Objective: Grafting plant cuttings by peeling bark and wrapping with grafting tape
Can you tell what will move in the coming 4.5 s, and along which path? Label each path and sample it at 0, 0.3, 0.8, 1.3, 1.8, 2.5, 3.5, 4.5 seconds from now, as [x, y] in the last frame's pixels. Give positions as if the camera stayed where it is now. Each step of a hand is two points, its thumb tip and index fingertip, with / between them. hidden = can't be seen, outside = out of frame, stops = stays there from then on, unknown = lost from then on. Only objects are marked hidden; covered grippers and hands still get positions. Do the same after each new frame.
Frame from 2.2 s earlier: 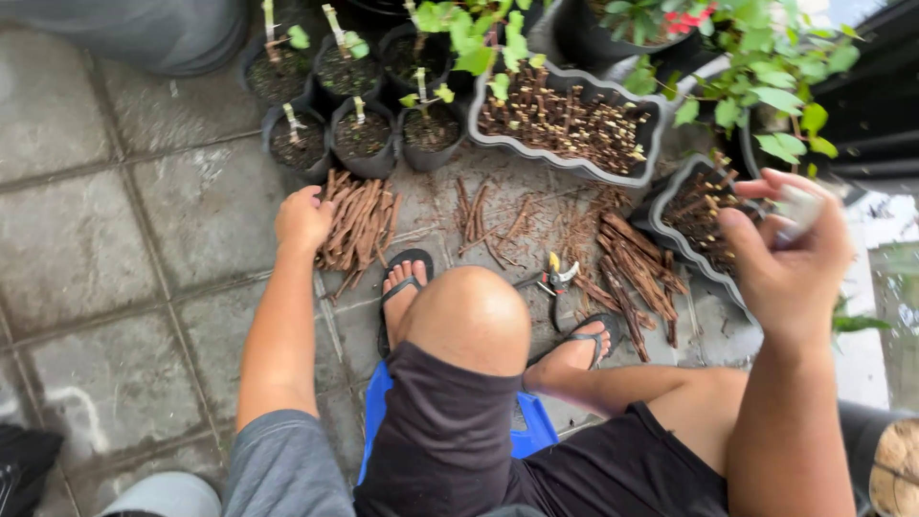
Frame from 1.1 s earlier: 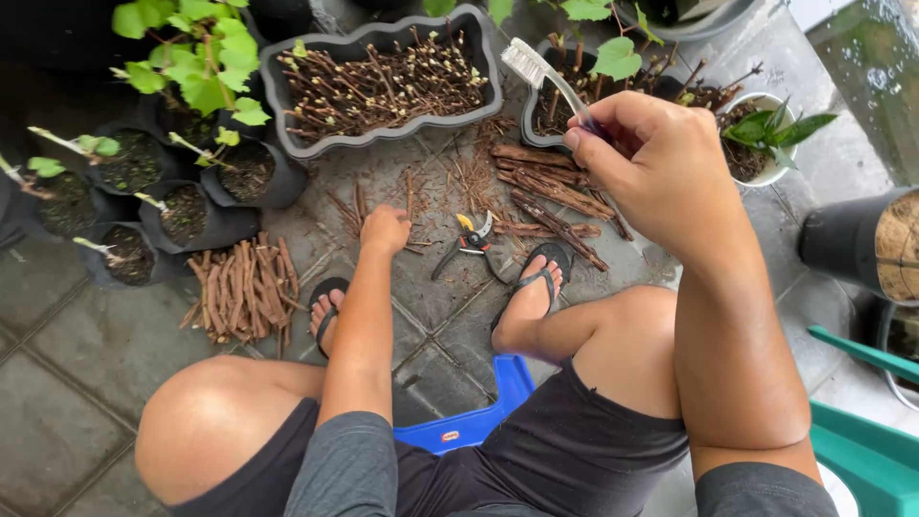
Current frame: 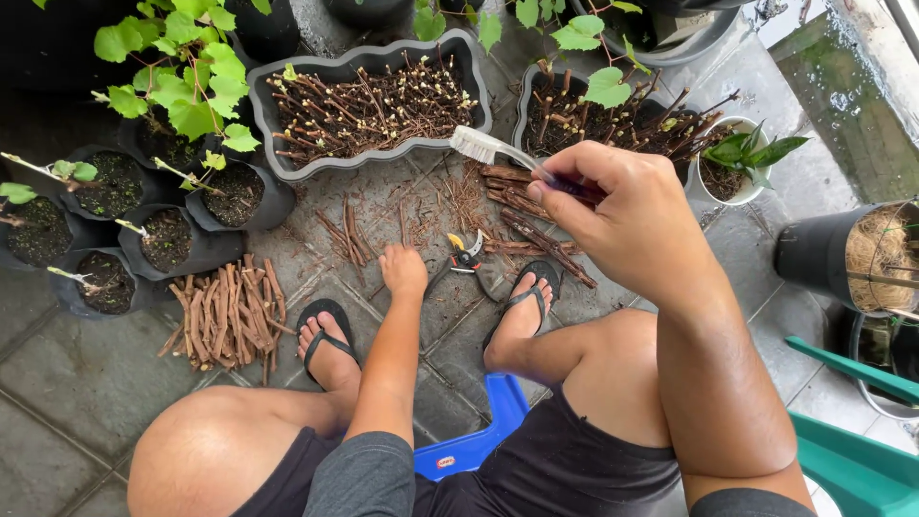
purple and white toothbrush: [534, 168] [531, 165] [532, 135] [465, 194] [461, 231] [544, 137] [549, 169] [474, 182]
brown woody cutting: [401, 225] [401, 205] [401, 164] [386, 125] [381, 137] [461, 209] [448, 211] [398, 181]
left hand: [409, 256]/[411, 257] [408, 263]/[402, 255] [418, 189]/[411, 183] [411, 218]/[405, 174] [393, 233]/[396, 185] [458, 270]/[459, 239] [447, 254]/[464, 254] [428, 223]/[432, 198]
right hand: [535, 188]/[542, 192] [535, 185]/[540, 187] [516, 178]/[525, 133] [469, 200]/[448, 183] [456, 237]/[436, 217] [471, 177]/[485, 163] [457, 213]/[463, 185] [420, 239]/[429, 205]

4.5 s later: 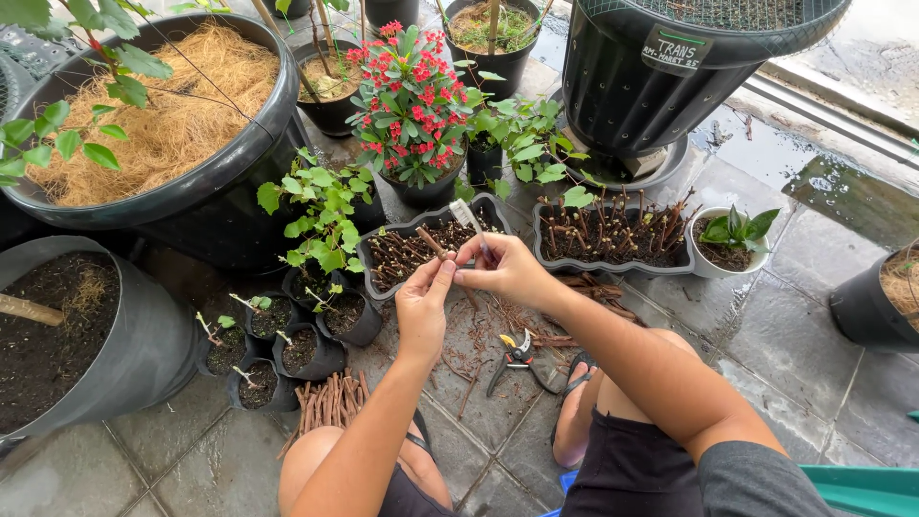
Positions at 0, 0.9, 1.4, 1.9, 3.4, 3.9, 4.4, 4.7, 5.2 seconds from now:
purple and white toothbrush: [481, 241] [486, 245] [490, 240] [474, 266] [481, 264] [478, 274] [487, 258] [489, 254] [478, 275]
brown woody cutting: [441, 251] [441, 262] [447, 263] [442, 273] [440, 265] [447, 272] [441, 262] [446, 267] [436, 271]
left hand: [456, 262]/[458, 249] [426, 248]/[440, 246] [428, 250]/[435, 232] [432, 256]/[429, 244] [432, 257]/[432, 237] [444, 253]/[437, 250] [432, 246]/[436, 252] [409, 244]/[425, 227] [410, 243]/[425, 246]
right hand: [455, 278]/[459, 259] [453, 284]/[456, 274] [456, 278]/[458, 267] [446, 286]/[456, 312] [450, 282]/[447, 287] [452, 292]/[456, 289] [453, 276]/[451, 285] [458, 270]/[454, 287] [452, 287]/[459, 288]

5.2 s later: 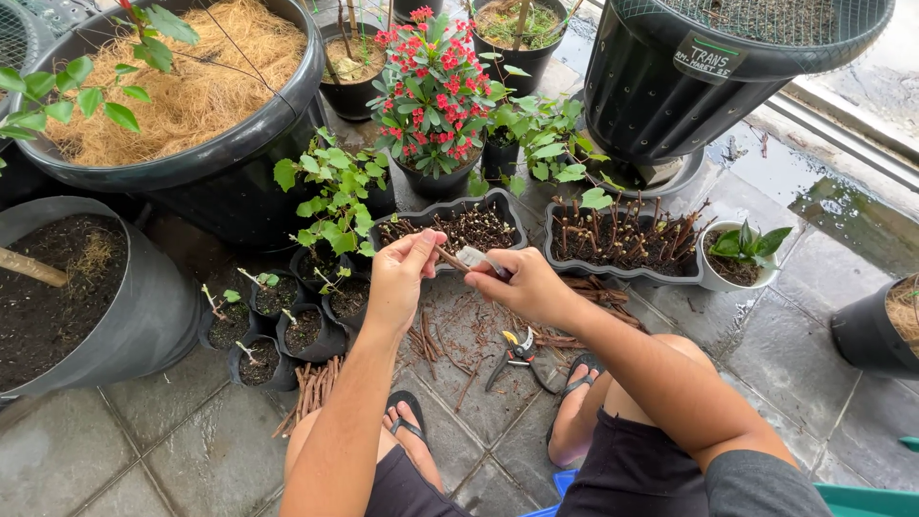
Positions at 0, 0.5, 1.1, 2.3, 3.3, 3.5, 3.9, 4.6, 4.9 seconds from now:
purple and white toothbrush: [497, 269] [507, 246] [507, 245] [520, 236] [503, 248] [516, 236] [518, 235] [506, 260] [509, 251]
brown woody cutting: [454, 261] [449, 247] [434, 241] [434, 235] [436, 228] [440, 223] [440, 224] [432, 234] [429, 237]
left hand: [431, 231]/[445, 235] [430, 228]/[434, 223] [440, 236]/[433, 228] [433, 232]/[428, 215] [456, 246]/[459, 234] [460, 247]/[465, 232] [472, 250]/[473, 242] [461, 258]/[465, 253] [458, 261]/[460, 259]
right hand: [469, 279]/[476, 280] [479, 255]/[469, 271] [468, 273]/[474, 257] [486, 241]/[482, 247] [476, 269]/[471, 275] [479, 259]/[479, 257] [473, 259]/[480, 252] [468, 269]/[481, 265] [466, 277]/[477, 268]

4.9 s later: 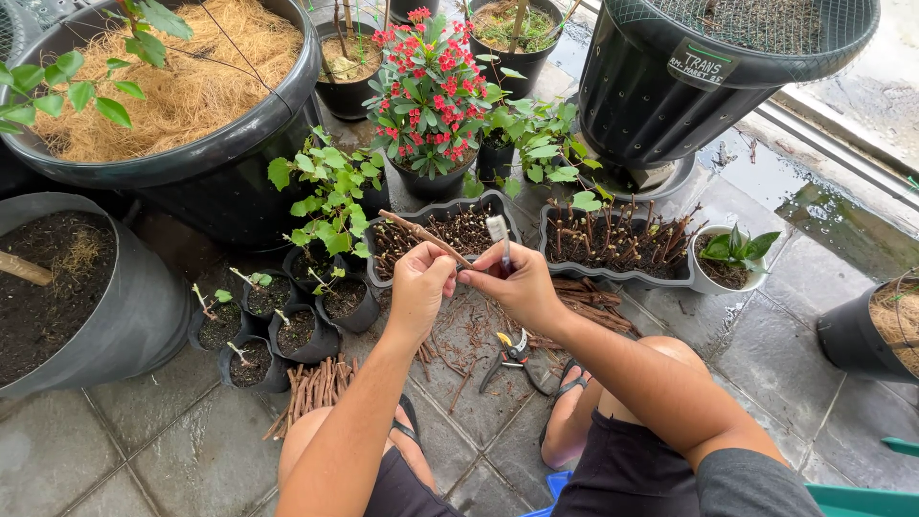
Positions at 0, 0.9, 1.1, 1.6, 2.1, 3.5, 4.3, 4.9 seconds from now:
purple and white toothbrush: [505, 251] [516, 240] [516, 240] [517, 242] [510, 243] [493, 241] [513, 215] [499, 235]
brown woody cutting: [425, 237] [435, 231] [435, 232] [440, 230] [432, 237] [454, 214] [459, 225] [460, 215]
left hand: [454, 262]/[457, 260] [456, 248]/[456, 235] [451, 246]/[448, 237] [451, 244]/[445, 241] [436, 252]/[438, 258] [433, 247]/[446, 230] [440, 246]/[464, 232] [440, 249]/[460, 228]
right hand: [463, 277]/[473, 269] [471, 265]/[480, 257] [470, 268]/[480, 258] [469, 271]/[479, 260] [468, 277]/[476, 269] [489, 244]/[479, 237] [509, 218]/[501, 212] [497, 242]/[487, 235]

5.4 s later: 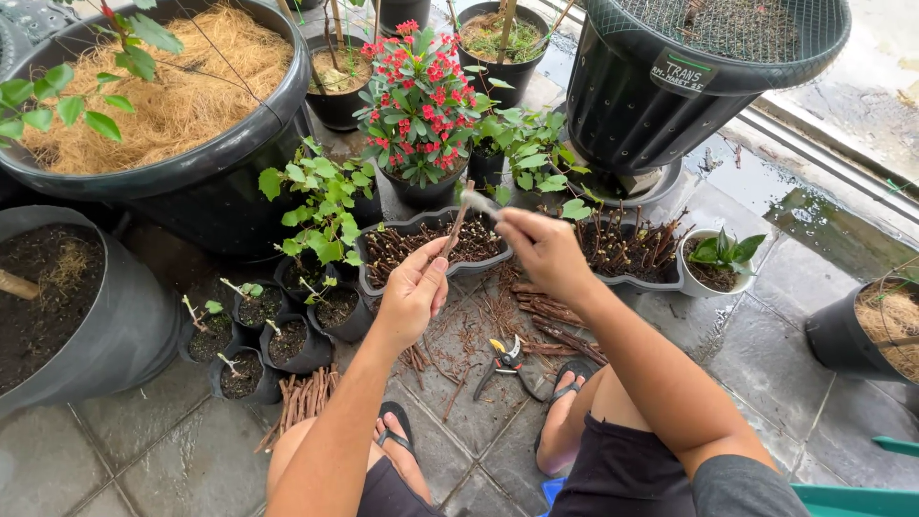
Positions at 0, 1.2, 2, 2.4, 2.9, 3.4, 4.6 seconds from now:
purple and white toothbrush: [505, 218] [476, 266] [516, 230] [496, 219] [498, 228] [487, 248] [463, 295]
brown woody cutting: [454, 230] [442, 217] [438, 241] [439, 223] [446, 238] [450, 227] [421, 230]
left hand: [440, 259]/[454, 240] [431, 267]/[444, 229] [445, 249]/[454, 237] [429, 246]/[451, 246] [440, 255]/[458, 246] [435, 254]/[450, 233] [416, 241]/[437, 243]
right hand: [501, 224]/[492, 218] [471, 274]/[463, 265] [477, 248]/[487, 253] [491, 223]/[478, 230] [492, 231]/[485, 221] [480, 253]/[472, 243] [457, 299]/[443, 290]

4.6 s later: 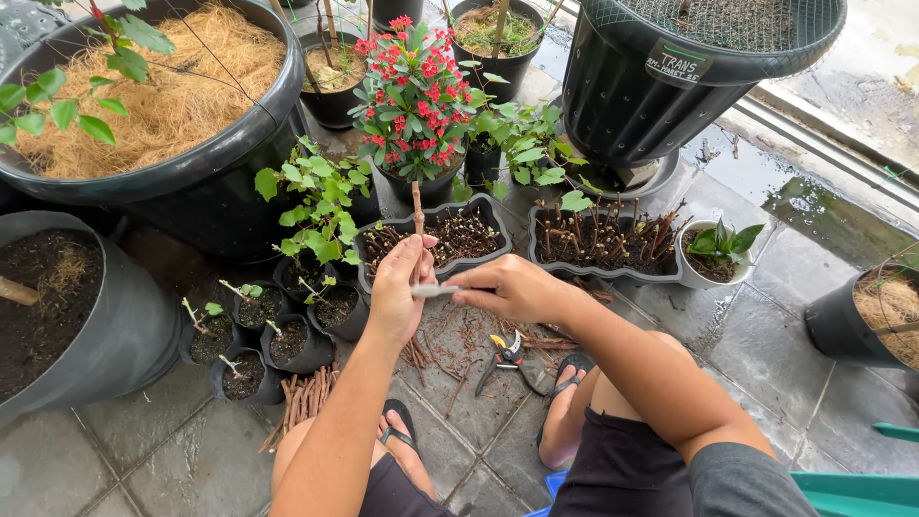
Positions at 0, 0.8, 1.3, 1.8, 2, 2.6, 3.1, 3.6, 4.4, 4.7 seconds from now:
purple and white toothbrush: [462, 290] [472, 281] [476, 265] [477, 255] [493, 213] [490, 221] [502, 195] [470, 278] [460, 360] [460, 360]
brown woody cutting: [419, 225] [394, 239] [424, 238] [434, 241] [441, 243] [435, 239] [427, 249] [433, 235] [426, 232] [410, 231]
left hand: [414, 237]/[435, 238] [403, 243]/[414, 218] [419, 250]/[427, 221] [428, 253]/[448, 232] [430, 257]/[440, 220] [427, 248]/[436, 240] [424, 253]/[433, 251] [428, 239]/[441, 237] [422, 244]/[431, 233] [406, 243]/[418, 226]
right hand: [456, 294]/[442, 286] [456, 287]/[445, 276] [476, 266]/[466, 267] [478, 260]/[471, 257] [496, 218]/[490, 213] [491, 226]/[482, 221] [505, 206]/[505, 199] [475, 288]/[479, 283] [522, 364]/[527, 363] [509, 354]/[513, 350]

